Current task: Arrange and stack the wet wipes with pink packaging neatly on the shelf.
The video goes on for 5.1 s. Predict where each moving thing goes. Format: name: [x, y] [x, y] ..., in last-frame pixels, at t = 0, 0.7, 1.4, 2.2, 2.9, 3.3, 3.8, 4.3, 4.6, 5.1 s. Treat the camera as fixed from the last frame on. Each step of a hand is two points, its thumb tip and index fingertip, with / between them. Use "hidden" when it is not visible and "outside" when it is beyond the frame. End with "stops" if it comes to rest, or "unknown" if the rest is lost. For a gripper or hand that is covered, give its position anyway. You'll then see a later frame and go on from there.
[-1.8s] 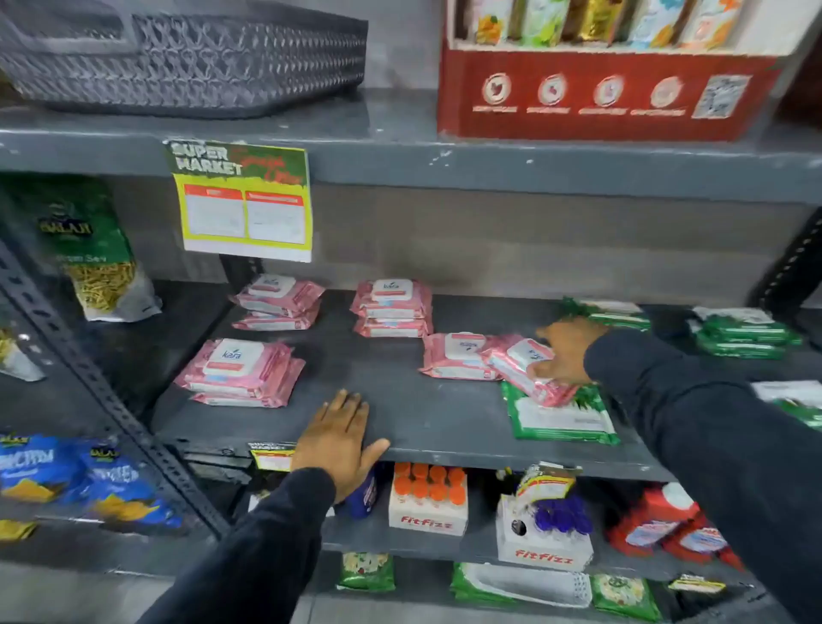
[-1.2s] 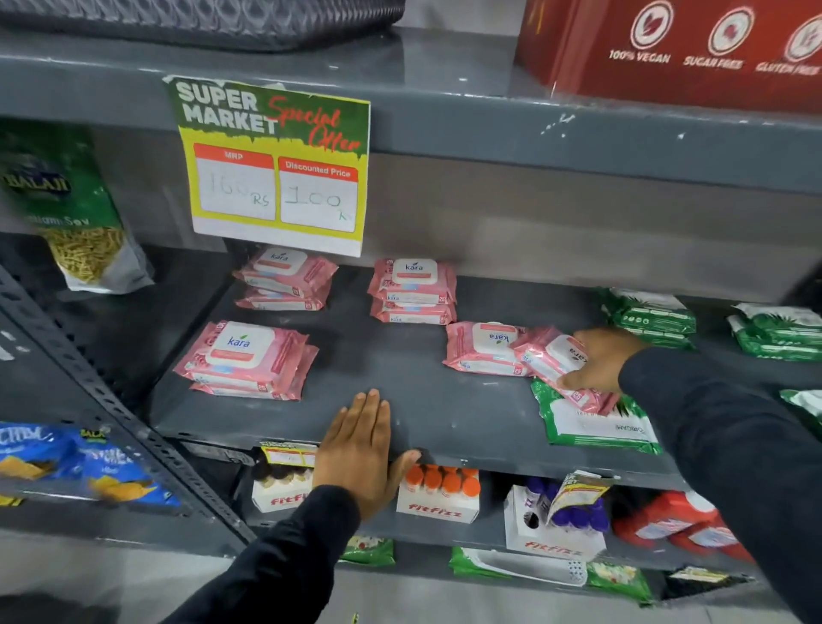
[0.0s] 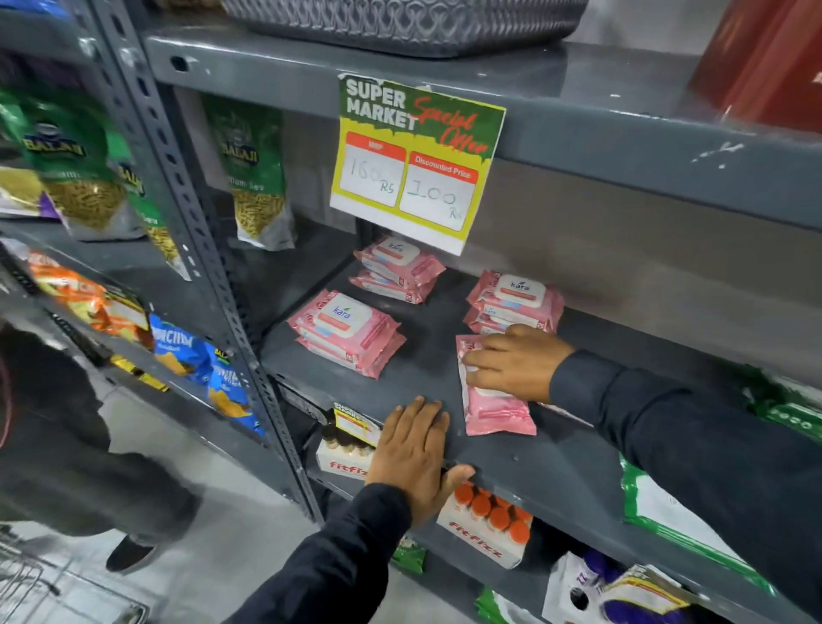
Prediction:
pink Kara wet wipes pack: [493, 386] [481, 381] [478, 380] [476, 374] [461, 386] [460, 388] [465, 400] stops
pink Kara wet wipes pack: [580, 402] [580, 402] [580, 402] [580, 402] [580, 402] [580, 402] [579, 397] [567, 369] [468, 358] [453, 366]
right hand: [516, 381]/[485, 377] [497, 397]/[472, 350] [476, 398]/[495, 359] [457, 378]/[487, 352] [480, 396]/[473, 357] [467, 418]/[473, 369] [581, 424]/[591, 381] [564, 369]/[578, 329] [479, 375]/[491, 320] [452, 377]/[475, 326]

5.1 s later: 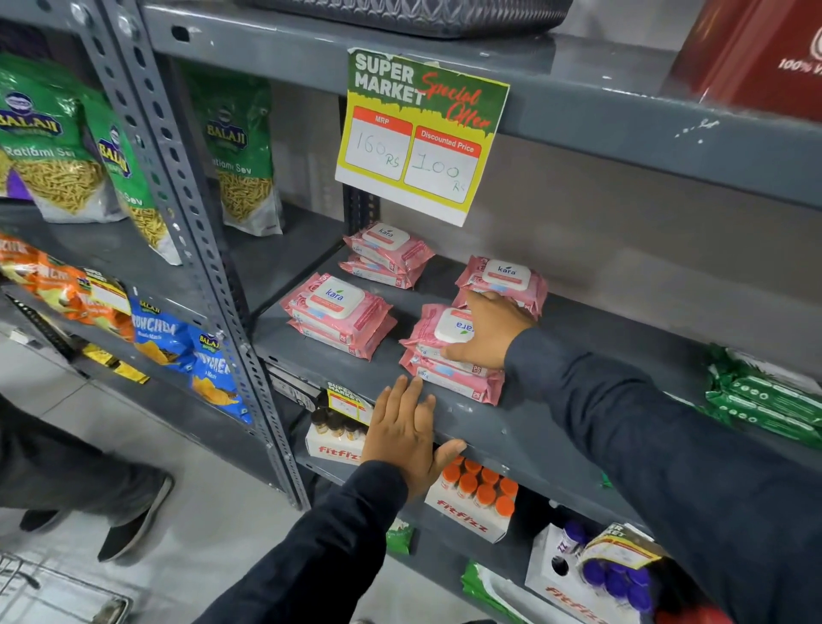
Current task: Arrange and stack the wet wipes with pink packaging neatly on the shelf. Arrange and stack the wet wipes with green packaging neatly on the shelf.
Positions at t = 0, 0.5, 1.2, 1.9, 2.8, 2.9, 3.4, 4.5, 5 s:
pink Kara wet wipes pack: [450, 337] [452, 352] [457, 348] [454, 343] [465, 345] stops
green wet wipes pack: [635, 474] [635, 474] [635, 474] [635, 474] [635, 474] [635, 474] [635, 474] [635, 474] outside
green wet wipes pack: hidden hidden hidden hidden [782, 513] [782, 513] [782, 513] outside outside
left hand: [458, 439]/[421, 404] [459, 438]/[421, 403] [458, 438]/[421, 404] [458, 438]/[422, 404] [459, 438]/[421, 406] [461, 437]/[422, 405] [524, 487]/[499, 436] [558, 453]/[519, 414] [559, 453]/[520, 411]
right hand: [444, 355]/[464, 307] [457, 334]/[456, 291] [478, 371]/[435, 313] [456, 373]/[463, 306] [643, 401]/[677, 364] [660, 429]/[698, 391] [807, 514]/[799, 452] [764, 528]/[762, 440] [671, 512]/[666, 429]

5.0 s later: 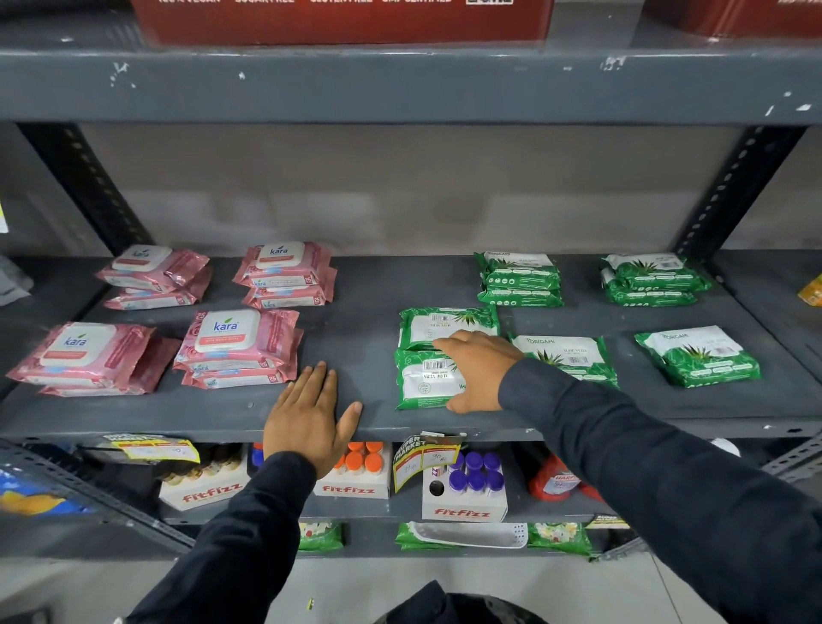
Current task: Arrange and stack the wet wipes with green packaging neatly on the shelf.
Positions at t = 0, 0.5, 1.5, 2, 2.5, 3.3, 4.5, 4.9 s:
green wet wipes pack: [443, 378] [561, 355] [572, 359] [563, 355] [565, 352] hidden [565, 353] [565, 353]
green wet wipes pack: [447, 324] [447, 324] [447, 324] [447, 324] [447, 324] [438, 332] [693, 351] [715, 349]
left hand: [356, 399]/[327, 376] [356, 401]/[328, 380] [355, 400]/[326, 377] [356, 400]/[326, 376] [356, 400]/[326, 376] [355, 399]/[328, 368] [388, 402]/[368, 371] [389, 400]/[368, 369]
right hand: [448, 406]/[436, 339] [568, 383]/[559, 314] [557, 330]/[566, 295] [577, 386]/[556, 328] [554, 385]/[553, 309] [452, 352]/[440, 296] [750, 366]/[696, 314] [693, 365]/[718, 304]

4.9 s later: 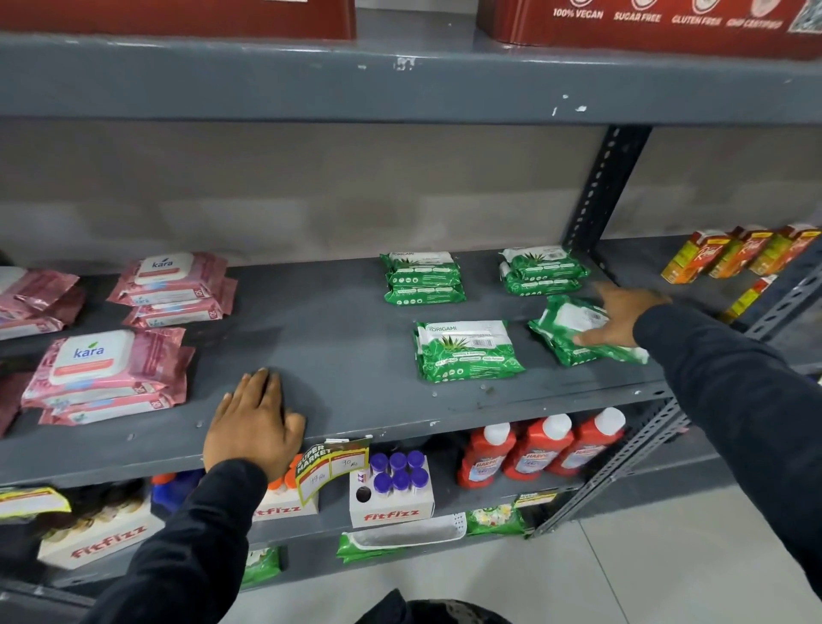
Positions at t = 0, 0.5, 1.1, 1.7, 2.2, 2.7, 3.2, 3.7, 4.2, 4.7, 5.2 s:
green wet wipes pack: [465, 345] [465, 345] [465, 345] [465, 345] [465, 345] [465, 345] [465, 345] [465, 345] [451, 348] stops
green wet wipes pack: [588, 328] [602, 341] [578, 325] [586, 325] [578, 324] [593, 323] stops
green wet wipes pack: [471, 372] [471, 372] [471, 372] [471, 372] [471, 372] [471, 372] [471, 372] [467, 371] [454, 375] [447, 378] [447, 378]
left hand: [289, 411]/[270, 381] [290, 409]/[271, 381] [291, 409]/[271, 381] [289, 409]/[270, 383] [290, 408]/[270, 382] [290, 408]/[270, 374] [291, 405]/[269, 372] [422, 355]/[429, 350] [432, 365]/[415, 351] [401, 373]/[382, 348] [353, 408]/[340, 371]
right hand: [571, 345]/[591, 288] [654, 330]/[573, 300] [576, 363]/[588, 295] [582, 363]/[572, 292] [594, 363]/[562, 294] [521, 353]/[521, 272] [480, 332]/[506, 302] [510, 324]/[500, 329] [491, 334]/[485, 331] [461, 347]/[470, 316] [459, 349]/[482, 301]

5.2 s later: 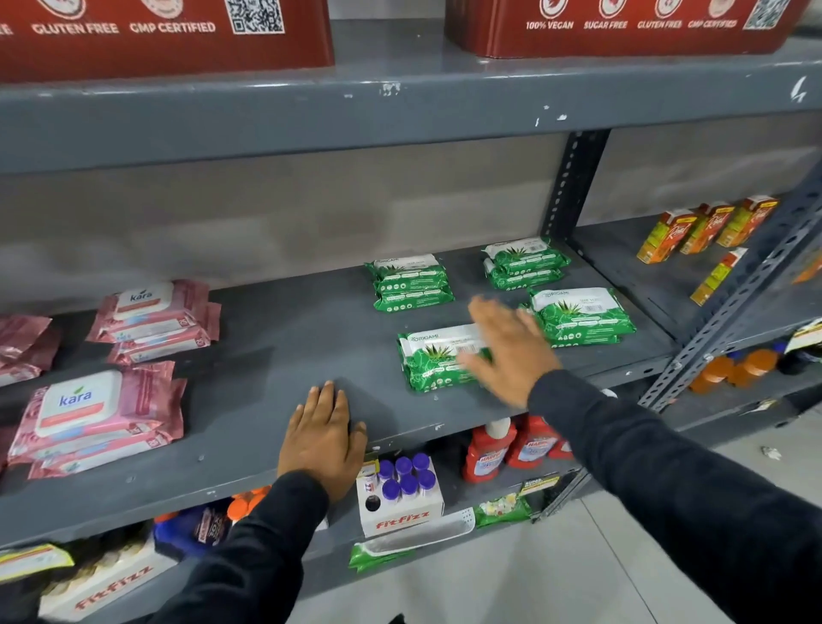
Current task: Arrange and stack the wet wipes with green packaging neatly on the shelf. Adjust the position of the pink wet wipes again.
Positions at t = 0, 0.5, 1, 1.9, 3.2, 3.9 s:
pink Kara wet wipes pack: [92, 409] [92, 409] [92, 409] [92, 409] [72, 417] hidden
left hand: [359, 422]/[340, 385] [363, 424]/[338, 390] [363, 423]/[335, 391] [365, 422]/[338, 383] [28, 557]/outside [36, 563]/outside
right hand: [458, 351]/[474, 301] [564, 320]/[569, 298] [556, 360]/[547, 277] [588, 366]/[534, 279] [74, 411]/[81, 371] outside

